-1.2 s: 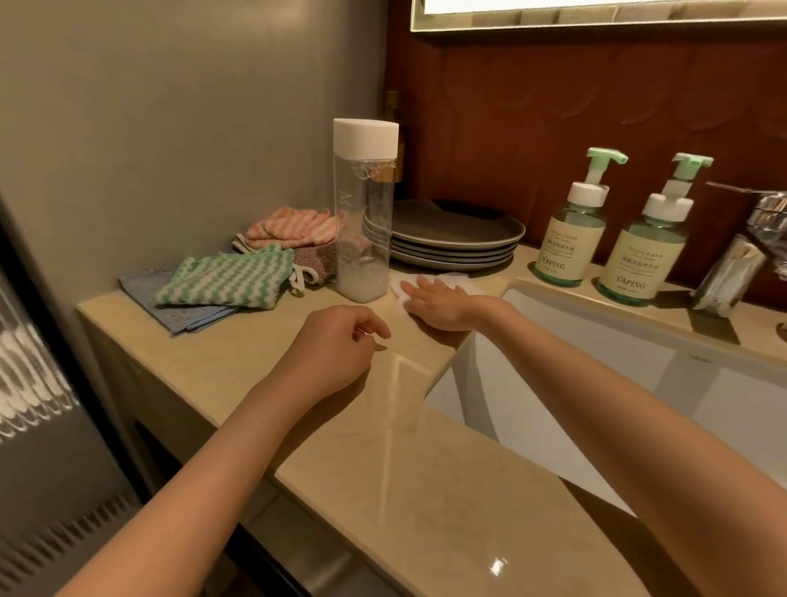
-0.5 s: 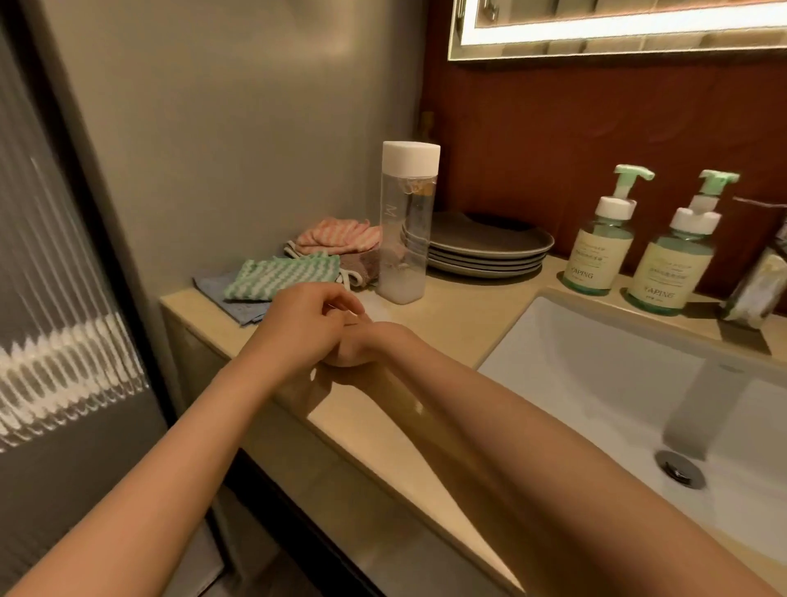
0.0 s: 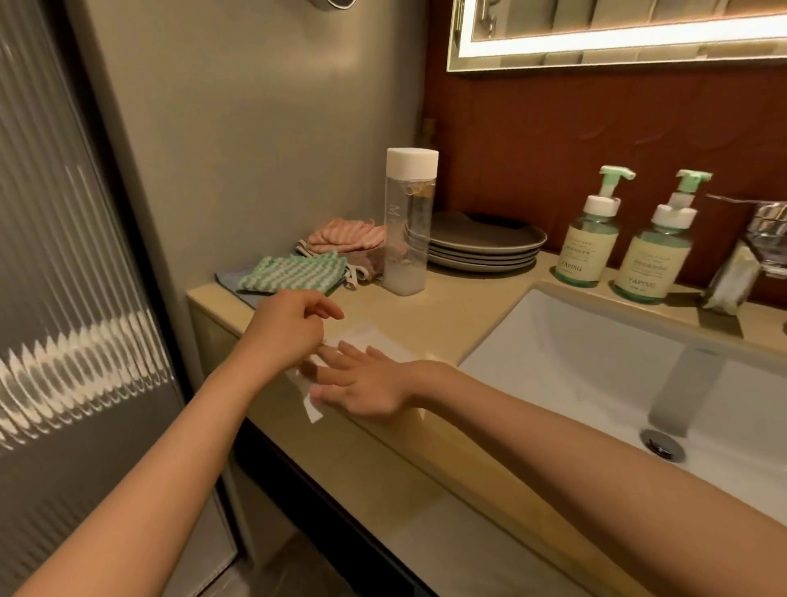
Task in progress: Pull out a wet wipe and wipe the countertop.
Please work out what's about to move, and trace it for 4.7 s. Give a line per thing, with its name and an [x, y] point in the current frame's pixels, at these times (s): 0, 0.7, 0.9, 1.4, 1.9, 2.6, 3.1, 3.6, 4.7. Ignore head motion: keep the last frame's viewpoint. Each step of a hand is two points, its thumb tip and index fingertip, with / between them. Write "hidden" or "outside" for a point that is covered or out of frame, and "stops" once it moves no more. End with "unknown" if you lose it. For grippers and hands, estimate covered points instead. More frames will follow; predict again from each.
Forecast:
white wet wipe: [357, 357] [468, 421] [546, 451] outside outside hidden outside hidden hidden
left hand: [307, 315]/[345, 314] [436, 388]/[471, 383] [493, 419]/[527, 417] [785, 518]/outside outside unknown
right hand: [315, 383]/[305, 359] [419, 449]/[413, 410] [476, 480]/[457, 430] outside outside unknown

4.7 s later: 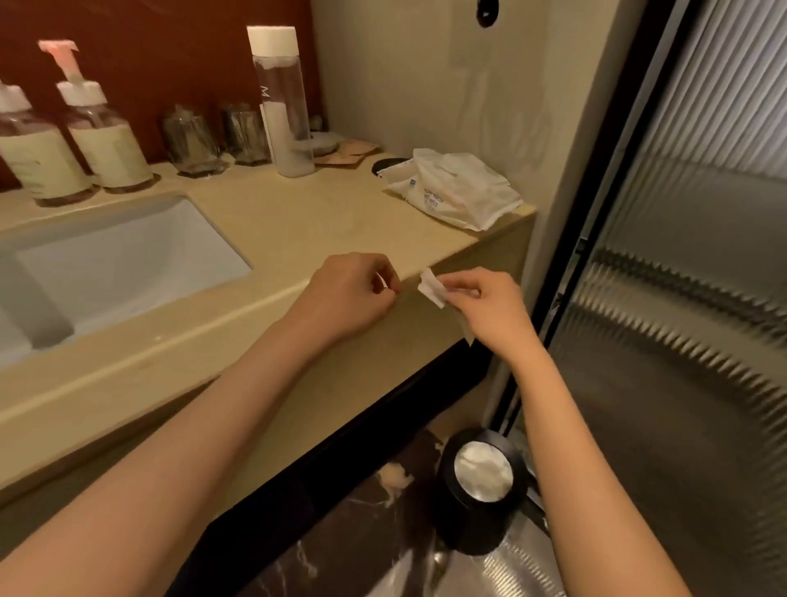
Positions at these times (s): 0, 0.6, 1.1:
white wet wipe: [438, 295] [505, 410] [514, 432]
left hand: [385, 285]/[398, 288] [480, 403]/[496, 392] [500, 413]/[510, 402]
right hand: [446, 288]/[429, 277] [508, 405]/[504, 392] [520, 433]/[517, 422]

